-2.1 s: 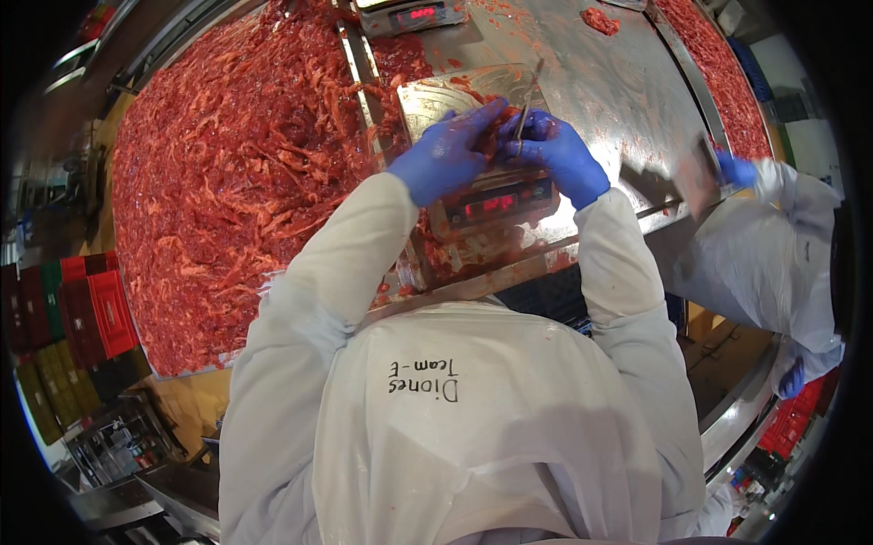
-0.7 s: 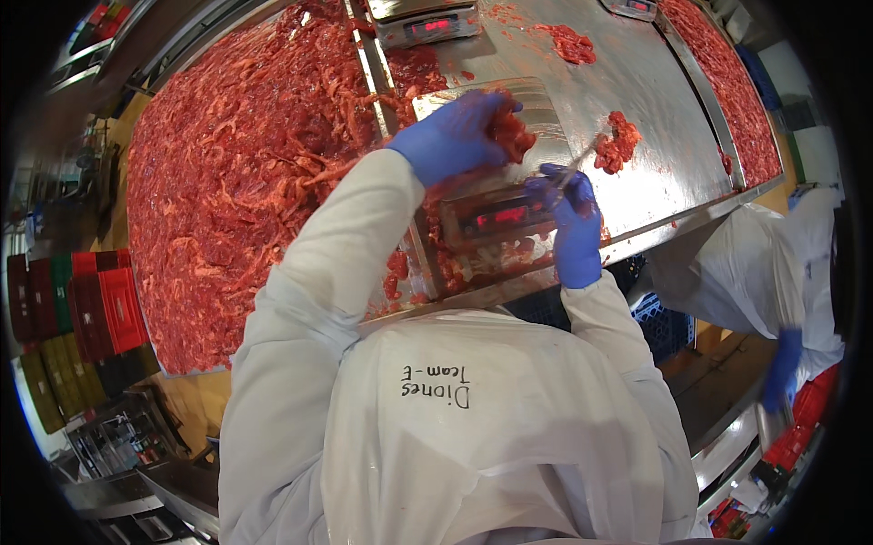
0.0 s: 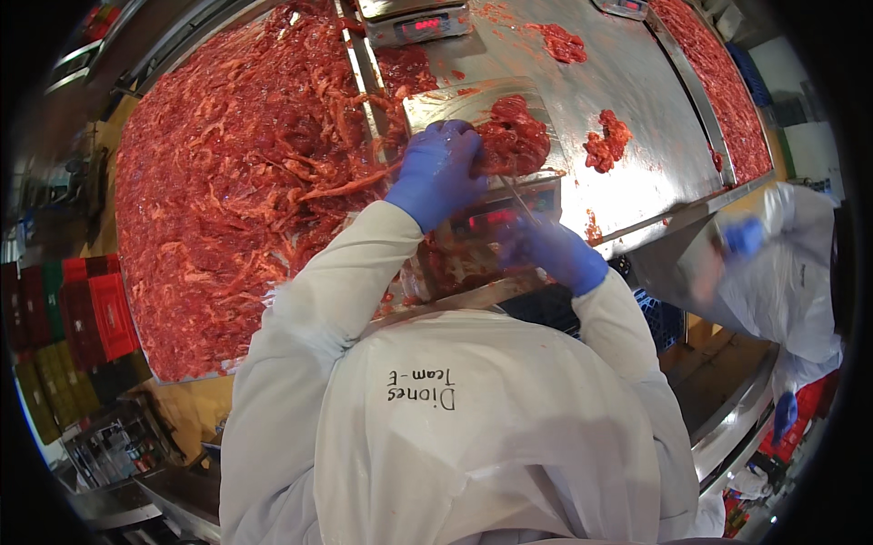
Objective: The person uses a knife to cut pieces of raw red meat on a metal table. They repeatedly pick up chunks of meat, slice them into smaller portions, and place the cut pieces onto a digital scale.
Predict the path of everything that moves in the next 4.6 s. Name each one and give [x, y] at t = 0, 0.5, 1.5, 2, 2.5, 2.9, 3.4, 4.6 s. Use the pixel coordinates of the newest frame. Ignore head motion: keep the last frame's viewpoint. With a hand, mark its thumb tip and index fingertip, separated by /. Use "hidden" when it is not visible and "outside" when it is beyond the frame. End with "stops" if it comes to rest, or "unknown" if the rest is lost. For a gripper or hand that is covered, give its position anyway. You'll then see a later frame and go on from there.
small metal knife: [521, 200] [484, 165] [459, 138] [479, 145] [462, 190] [503, 204] [474, 203] hidden
portion of raw red meat: [507, 139] [500, 141] [477, 128] [481, 128] [491, 144] stops
left hand: [477, 170]/[475, 154] [455, 193]/[453, 183] [447, 201]/[446, 185] [441, 158]/[433, 149] [398, 209]/[397, 208] [298, 218]/[287, 185] [434, 180]/[429, 169] [302, 234]/[296, 220]
right hand: [524, 218]/[505, 236] [495, 190]/[482, 197] [462, 157]/[457, 166] [486, 169]/[479, 179] [466, 216]/[459, 221] [507, 240]/[497, 236] [475, 225]/[470, 222] [526, 264]/[517, 253]

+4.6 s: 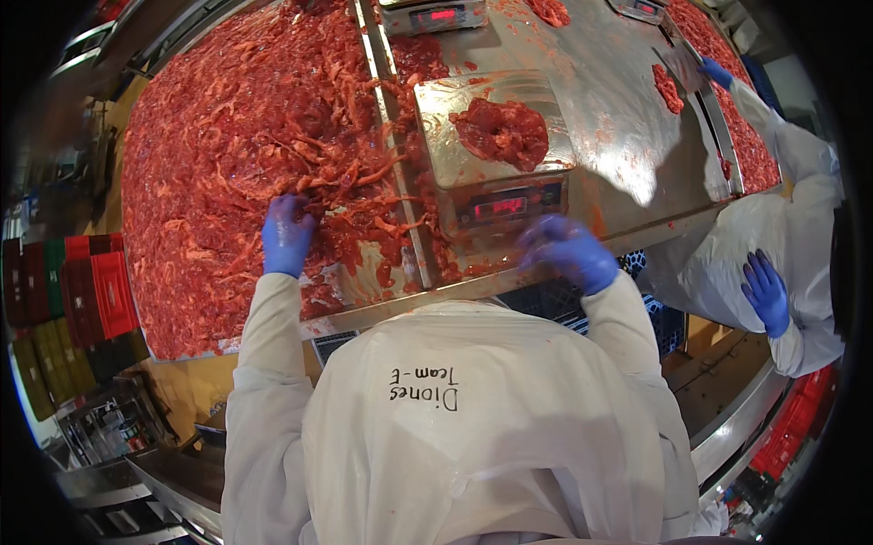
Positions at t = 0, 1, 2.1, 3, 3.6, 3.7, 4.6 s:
small metal knife: hidden [502, 187] hidden [605, 206] hidden hidden [464, 166]
portion of raw red meat: [501, 134] [505, 133] [593, 141] stops
portion of raw red meat: hidden hidden hidden [437, 118] [481, 145] [481, 145] [498, 132]
left hand: [307, 215]/[303, 201] [460, 174]/[458, 166] [396, 149]/[386, 107] [430, 121]/[445, 100] [352, 169]/[348, 154] [395, 160]/[395, 145] [440, 188]/[435, 177]
right hand: [530, 256]/[522, 244] [507, 212]/[500, 216] [461, 203]/[454, 174] [570, 217]/[583, 200] [551, 261]/[553, 244] [507, 268]/[506, 254] [472, 194]/[460, 203]

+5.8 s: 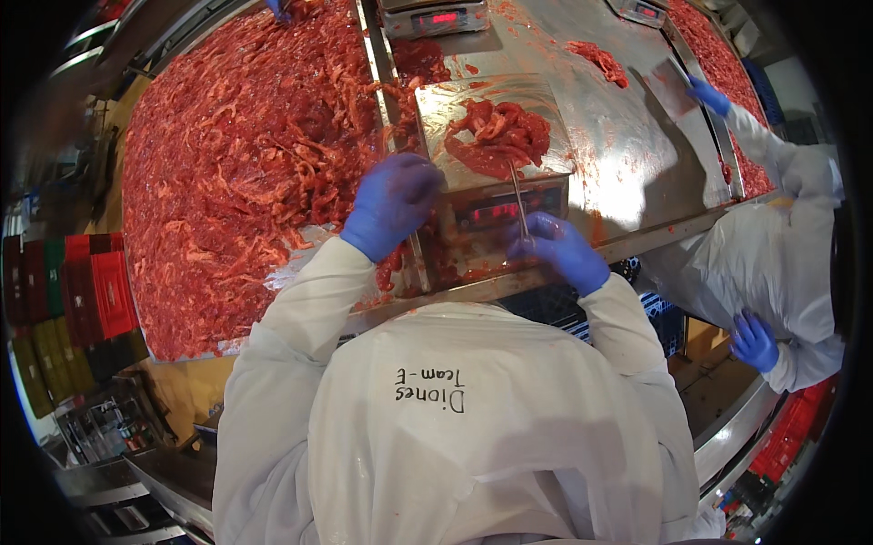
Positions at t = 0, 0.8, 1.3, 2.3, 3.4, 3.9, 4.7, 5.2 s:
small metal knife: [518, 199] [460, 166] [566, 170] [628, 157] hidden [570, 97] [501, 188] [561, 243]
portion of raw red meat: hidden hidden hidden [468, 207] [467, 119] [490, 152] [515, 133] [515, 133]
left hand: [434, 181]/[440, 171] [397, 194]/[397, 179] [393, 143]/[381, 102] [448, 234]/[459, 218] [372, 291]/[356, 274] [436, 188]/[451, 180] [456, 172]/[459, 163] [315, 209]/[310, 209]
right hand: [515, 242]/[506, 234] [461, 190]/[451, 200] [545, 215]/[538, 198] [596, 166]/[596, 156] [452, 298]/[445, 273] [545, 156]/[524, 142] [504, 216]/[493, 220] [553, 274]/[541, 253]

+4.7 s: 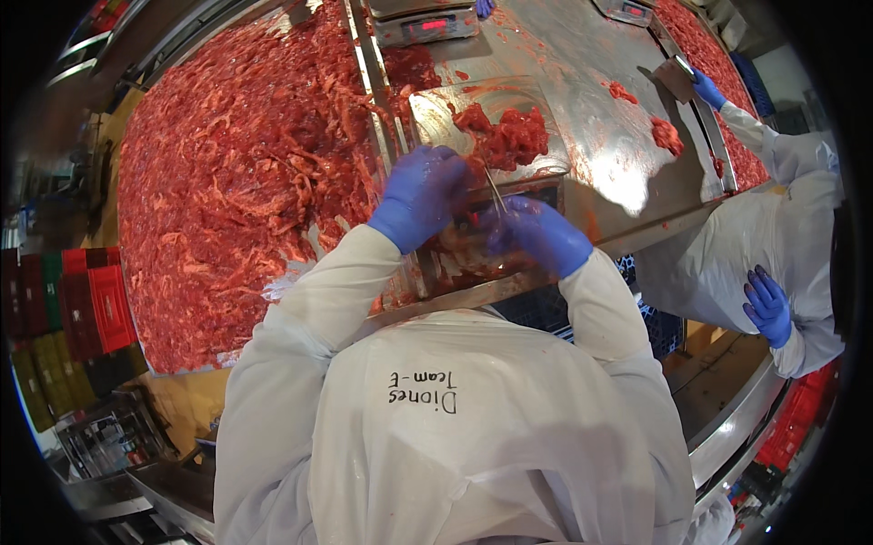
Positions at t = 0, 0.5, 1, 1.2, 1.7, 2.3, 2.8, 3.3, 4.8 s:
small metal knife: [495, 192] [556, 244] [575, 211] [546, 199] [459, 170] [566, 168] [570, 161] [574, 156] [521, 245]
portion of raw red meat: hidden hidden hidden hidden hidden hidden hidden [313, 199] [438, 161]
left hand: [450, 177]/[453, 168] [311, 218]/[306, 219] [377, 145]/[374, 135] [416, 149]/[412, 136] [427, 193]/[424, 184] [418, 138]/[407, 96] [356, 178]/[346, 150] [316, 211]/[302, 201] [437, 175]/[435, 167]
right hand: [499, 220]/[488, 224] [549, 274]/[536, 255] [560, 248]/[551, 235] [524, 225]/[513, 217] [474, 195]/[459, 209] [544, 209]/[537, 192] [425, 215]/[413, 175] [559, 163]/[561, 152] [508, 261]/[523, 236]

